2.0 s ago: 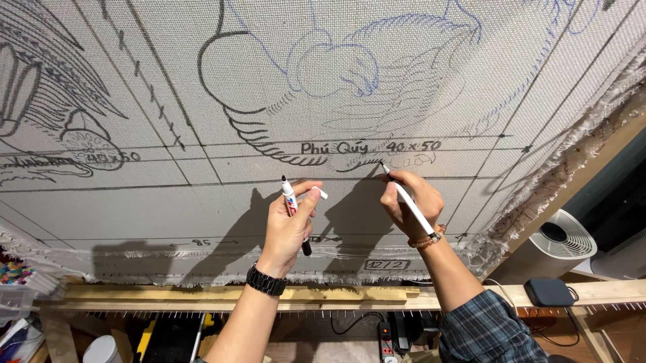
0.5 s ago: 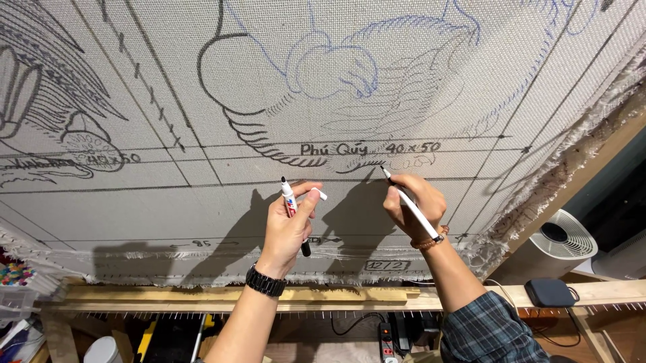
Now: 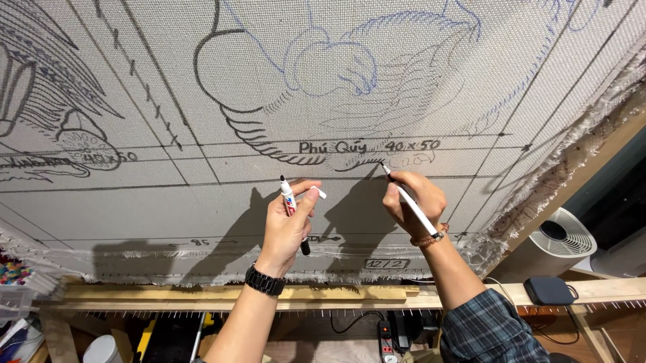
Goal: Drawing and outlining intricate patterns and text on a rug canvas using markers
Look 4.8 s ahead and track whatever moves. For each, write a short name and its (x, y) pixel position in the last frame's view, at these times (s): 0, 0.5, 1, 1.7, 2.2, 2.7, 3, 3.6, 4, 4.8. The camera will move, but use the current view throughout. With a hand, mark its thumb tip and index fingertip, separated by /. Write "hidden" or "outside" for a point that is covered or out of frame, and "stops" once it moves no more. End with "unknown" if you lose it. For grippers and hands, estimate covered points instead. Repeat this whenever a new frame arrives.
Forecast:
thin white marker pen: (411, 201) (414, 199) (416, 200) (413, 199) (419, 199) (416, 200) (417, 200) (417, 199) (421, 198) (441, 202)
right hand: (391, 183)/(391, 177) (397, 180)/(398, 175) (399, 179)/(400, 174) (392, 180)/(392, 174) (403, 179)/(404, 175) (396, 182)/(397, 176) (399, 179)/(399, 175) (398, 179)/(398, 175) (403, 179)/(402, 176) (419, 183)/(424, 179)

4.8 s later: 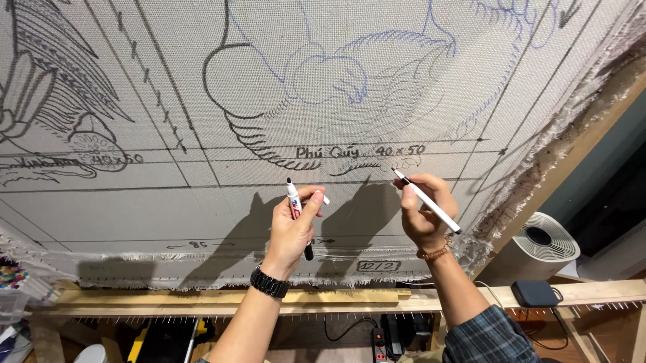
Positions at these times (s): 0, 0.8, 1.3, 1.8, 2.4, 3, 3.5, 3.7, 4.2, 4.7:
thin white marker pen: (427, 201) (417, 199) (404, 213) (395, 215) (394, 218) (382, 223) hidden hidden hidden (329, 201)
thick whiteboard marker with red label: (299, 217) (304, 216) (313, 220) (317, 223) (328, 230) (326, 220) (348, 209) (360, 213) (449, 199) (457, 210)
small white pen cap: (324, 198) (328, 196) (341, 194) (350, 203) (354, 208) (349, 204) hidden hidden hidden (356, 187)
left hand: (319, 196)/(321, 190) (325, 194)/(327, 189) (332, 194)/(339, 189) (344, 201)/(350, 198) (347, 202)/(356, 203) (341, 197)/(350, 196) (360, 210)/(369, 202) (361, 215)/(366, 202) (355, 196)/(358, 192) (364, 190)/(360, 185)
right hand: (407, 183)/(412, 180) (398, 184)/(397, 179) (386, 205)/(380, 198) (373, 210)/(374, 206) (369, 208)/(365, 206) (335, 251)/(351, 228) (356, 225)/(360, 215) (358, 211)/(360, 198) (469, 199)/(466, 178) (417, 186)/(423, 175)

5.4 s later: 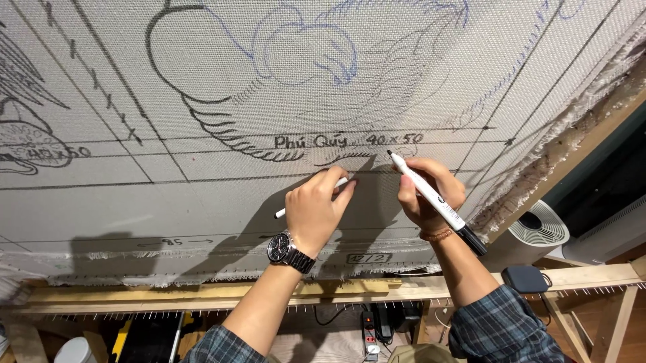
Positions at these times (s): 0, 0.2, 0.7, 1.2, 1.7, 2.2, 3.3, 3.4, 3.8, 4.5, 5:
thick whiteboard marker with red label: (436, 203) (426, 207) (416, 208) (412, 208) (413, 208) (411, 205) (420, 208) (421, 209) (428, 217) (425, 216) (422, 214)
right hand: (402, 174)/(409, 165) (393, 182)/(400, 172) (387, 181)/(394, 173) (383, 180)/(389, 172) (383, 182)/(389, 173) (381, 178)/(386, 170) (388, 179)/(393, 173) (389, 179)/(394, 173) (401, 185)/(405, 179) (399, 187)/(407, 178) (396, 185)/(403, 176)

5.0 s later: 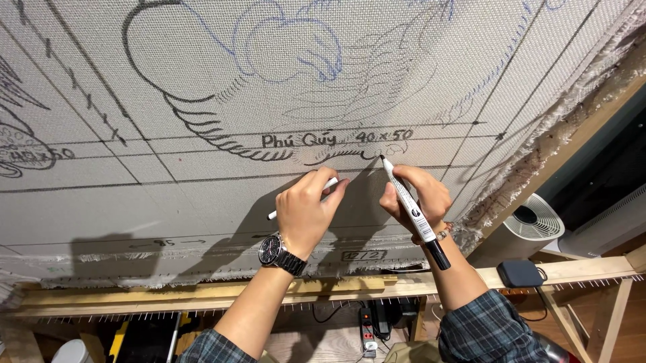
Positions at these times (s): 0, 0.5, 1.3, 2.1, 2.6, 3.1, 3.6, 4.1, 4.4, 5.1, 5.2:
thin white marker pen: (303, 199) (303, 199) (302, 198) (301, 202) (301, 202) (300, 201) (300, 201) (300, 201) (300, 202) (344, 225) (345, 235)
thick whiteboard marker with red label: (414, 212) (416, 210) (418, 211) (434, 213) (429, 212) (430, 211) (432, 210) (429, 211) (429, 217) (406, 235) (393, 233)
left hand: (346, 183)/(335, 183) (347, 183)/(335, 182) (346, 183)/(334, 182) (346, 187)/(334, 188) (345, 186)/(333, 186) (344, 185)/(333, 186) (344, 185)/(332, 186) (344, 185)/(331, 187) (344, 186)/(332, 187) (340, 193)/(361, 201) (340, 196)/(365, 210)
right hand: (388, 182)/(395, 173) (391, 180)/(398, 171) (395, 181)/(402, 172) (411, 179)/(422, 172) (402, 177)/(412, 173) (405, 173)/(413, 170) (409, 174)/(418, 168) (404, 175)/(413, 171) (401, 184)/(410, 179) (387, 209)/(390, 206) (379, 211)/(378, 205)

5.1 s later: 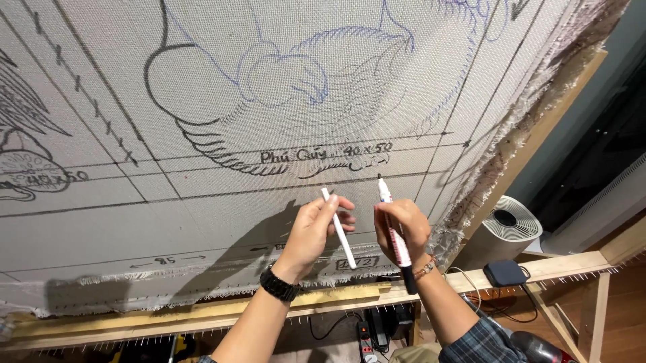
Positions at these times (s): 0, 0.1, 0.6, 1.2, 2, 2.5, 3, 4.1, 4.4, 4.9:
thin white marker pen: (339, 228) (341, 235) (349, 248) (369, 234) (393, 218) (407, 194) (406, 186) stops
thick whiteboard marker with red label: (396, 234) (384, 232) (353, 207) (337, 207) (300, 201) (293, 199) stops
small white pen cap: (326, 194) (328, 196) (345, 213) (355, 223) (321, 208) (318, 202) stops
left hand: (334, 198)/(353, 205) (335, 201)/(357, 212) (356, 222)/(375, 224) (361, 231)/(373, 218) (328, 210)/(335, 206) (323, 202)/(331, 203) (326, 200)/(330, 199) stops
right hand: (377, 212)/(380, 208) (370, 214)/(369, 207) (377, 231)/(375, 207) (370, 237)/(351, 240) (404, 207)/(389, 195) (380, 184)/(382, 174) (378, 174)/(378, 172) stops

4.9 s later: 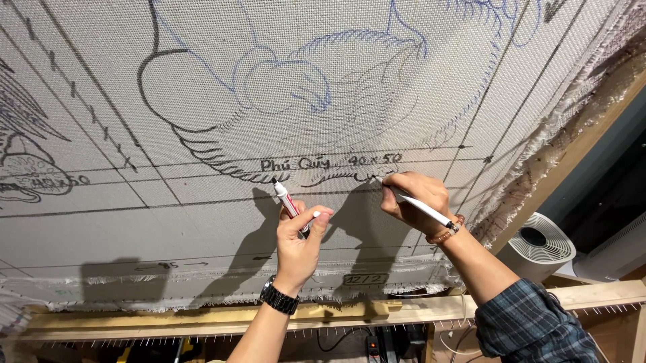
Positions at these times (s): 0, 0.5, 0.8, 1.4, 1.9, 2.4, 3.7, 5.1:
right hand: (385, 186)/(385, 183) (384, 186)/(383, 183) (383, 191)/(383, 188) (385, 196)/(386, 189) (382, 194)/(383, 186) (379, 196)/(381, 188) (393, 194)/(397, 189) (392, 194)/(393, 189)

